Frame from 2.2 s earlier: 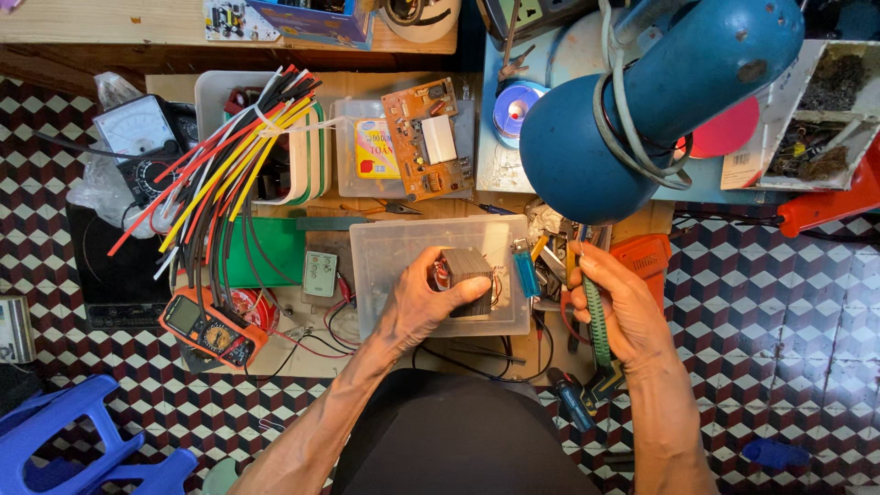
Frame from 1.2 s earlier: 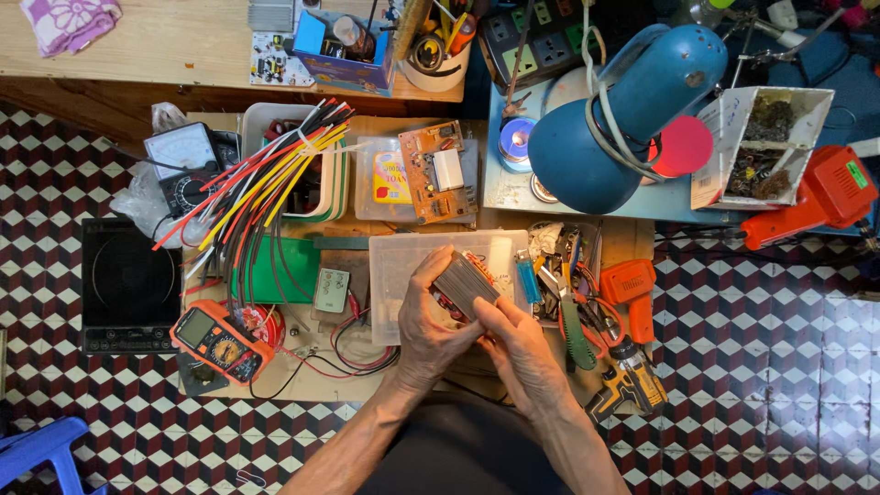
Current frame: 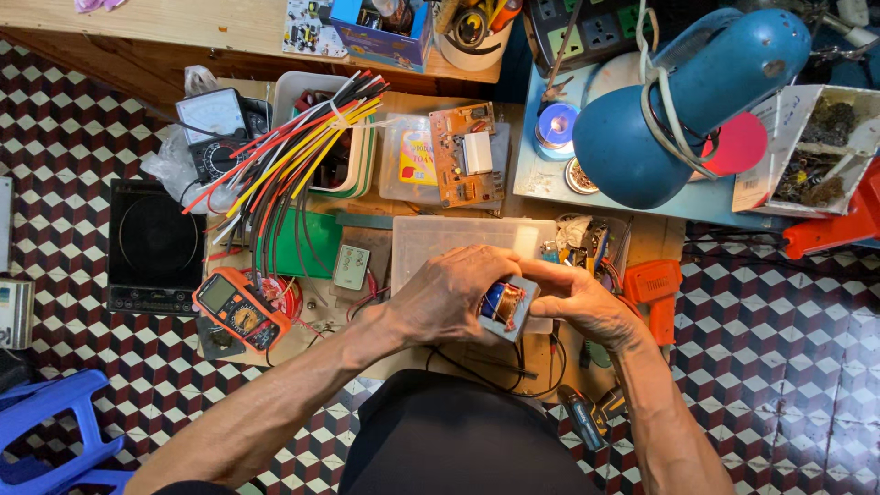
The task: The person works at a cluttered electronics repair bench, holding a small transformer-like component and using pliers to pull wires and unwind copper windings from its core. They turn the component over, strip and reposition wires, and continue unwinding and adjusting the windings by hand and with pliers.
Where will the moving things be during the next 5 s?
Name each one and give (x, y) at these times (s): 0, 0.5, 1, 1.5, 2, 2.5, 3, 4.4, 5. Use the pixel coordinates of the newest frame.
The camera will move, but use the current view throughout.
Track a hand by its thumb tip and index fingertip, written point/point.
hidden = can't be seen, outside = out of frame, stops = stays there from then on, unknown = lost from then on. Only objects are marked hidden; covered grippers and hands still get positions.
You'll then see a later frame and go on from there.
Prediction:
small transformer with copper windings: (505, 305) (512, 265) (515, 261) (510, 266) (508, 265) (507, 267) stops
left hand: (504, 337)/(514, 276) (519, 290)/(507, 239) (521, 282)/(506, 237) (522, 298)/(506, 231) (510, 284)/(504, 269) (512, 286)/(508, 274) (516, 287)/(510, 276) (517, 290)/(511, 284) (517, 290)/(511, 284)
right hand: (530, 311)/(509, 262) (547, 287)/(545, 269) (542, 282)/(546, 265) (538, 286)/(543, 270) (531, 283)/(532, 275) (529, 285)/(529, 278) (533, 282)/(527, 282) (541, 285)/(543, 281) (537, 286)/(540, 287)

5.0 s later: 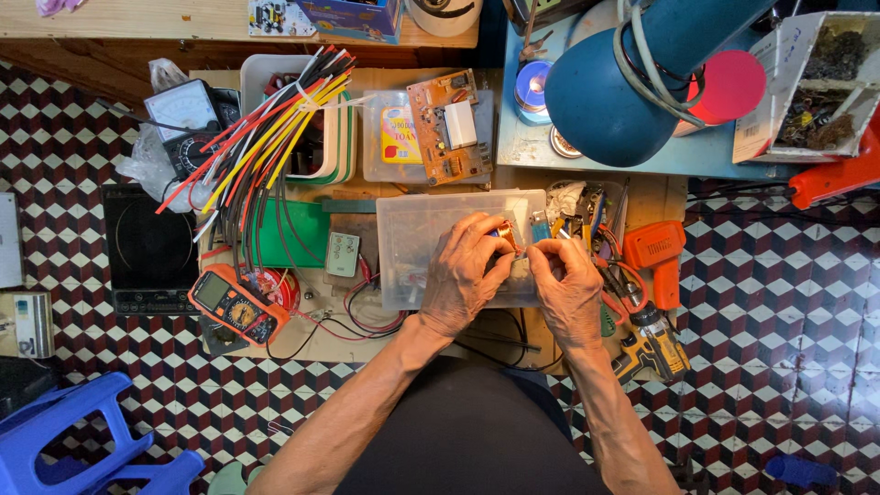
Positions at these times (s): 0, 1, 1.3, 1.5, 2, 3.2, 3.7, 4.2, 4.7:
right hand: (531, 252)/(535, 252) (524, 262)/(528, 258) (533, 240)/(535, 235) (531, 240)/(533, 233) (526, 240)/(528, 231) (526, 263)/(529, 259) (526, 262)/(528, 258) (538, 256)/(541, 255) (542, 239)/(545, 238)

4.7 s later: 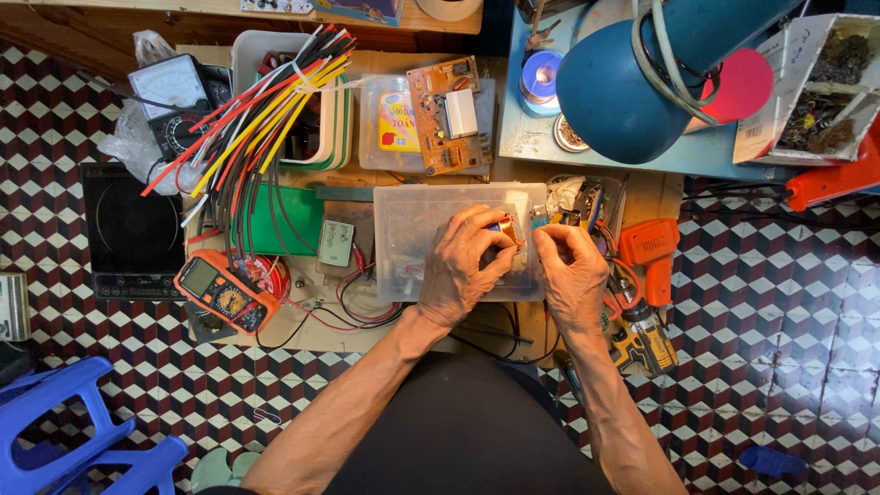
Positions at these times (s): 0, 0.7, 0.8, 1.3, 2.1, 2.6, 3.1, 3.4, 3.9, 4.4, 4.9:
right hand: (538, 234)/(542, 234) (534, 261)/(538, 261) (525, 264)/(529, 264) (518, 263)/(520, 258) (530, 253)/(524, 239) (529, 251)/(526, 239) (519, 261)/(519, 249) (515, 267)/(516, 254) (520, 257)/(519, 256) (527, 262)/(533, 246) (526, 262)/(526, 245)

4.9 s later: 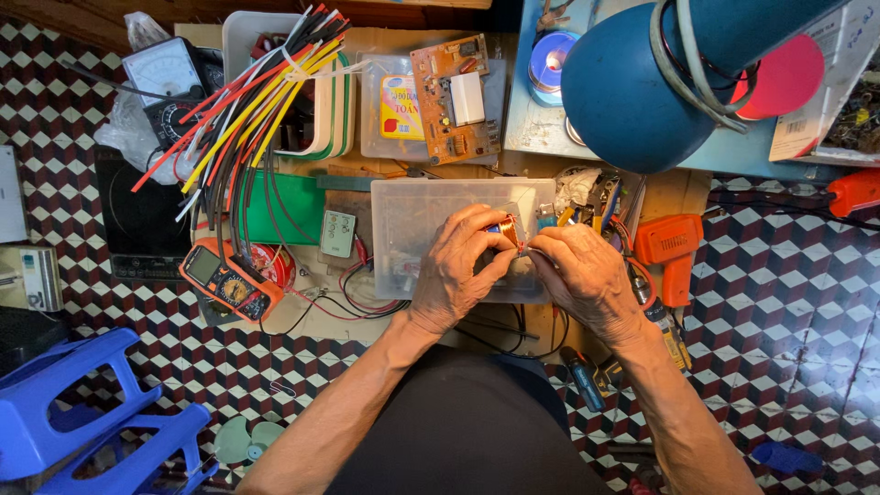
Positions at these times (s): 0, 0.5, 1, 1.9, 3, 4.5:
right hand: (534, 256)/(535, 239) (533, 252)/(533, 238) (548, 247)/(552, 235) (535, 256)/(532, 237) (535, 242)/(539, 256) (525, 259)/(550, 250)

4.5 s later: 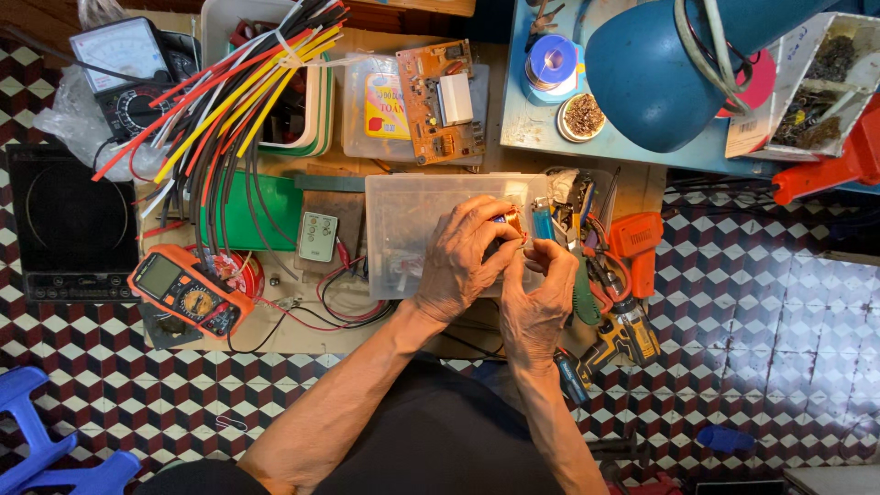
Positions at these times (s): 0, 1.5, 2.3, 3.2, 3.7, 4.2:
small transformer with copper windings: (505, 224) (503, 224) (500, 221) (486, 207) stops
left hand: (517, 246)/(508, 235) (517, 245)/(508, 238) (514, 243)/(503, 233) (500, 227)/(493, 218) stops
right hand: (515, 253)/(539, 243) (530, 253)/(534, 243) (528, 241)/(530, 233) (514, 226)/(512, 215) (508, 246)/(524, 226) (509, 235)/(521, 222)

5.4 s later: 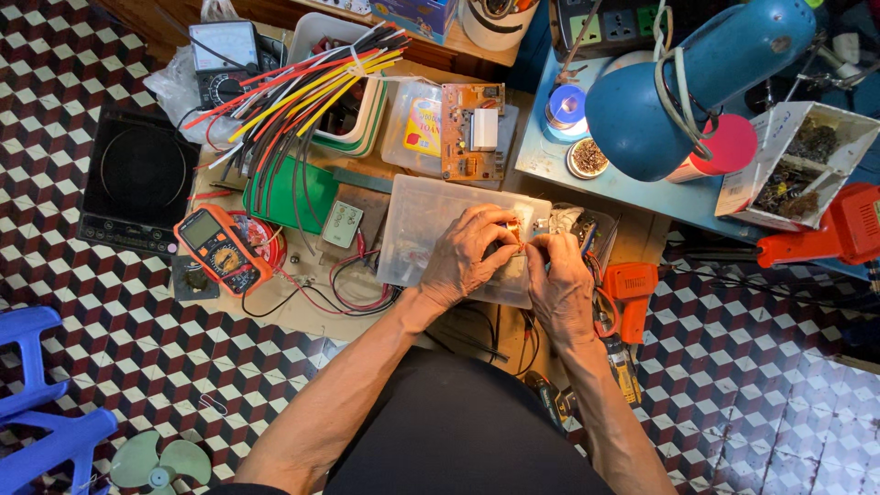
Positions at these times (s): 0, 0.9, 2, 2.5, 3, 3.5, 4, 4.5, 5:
left hand: (515, 251)/(507, 243) (516, 249)/(506, 243) (517, 249)/(510, 243) (516, 252)/(510, 237) (528, 246)/(521, 228) (531, 242)/(523, 231) (528, 237)/(524, 224) (502, 245)/(497, 233) (507, 250)/(502, 239)
right hand: (531, 248)/(537, 246) (528, 239)/(529, 238) (528, 234)/(525, 236) (528, 230)/(524, 233) (524, 227)/(520, 234) (527, 225)/(521, 230) (521, 245)/(514, 252) (524, 250)/(518, 254) (527, 238)/(522, 241)

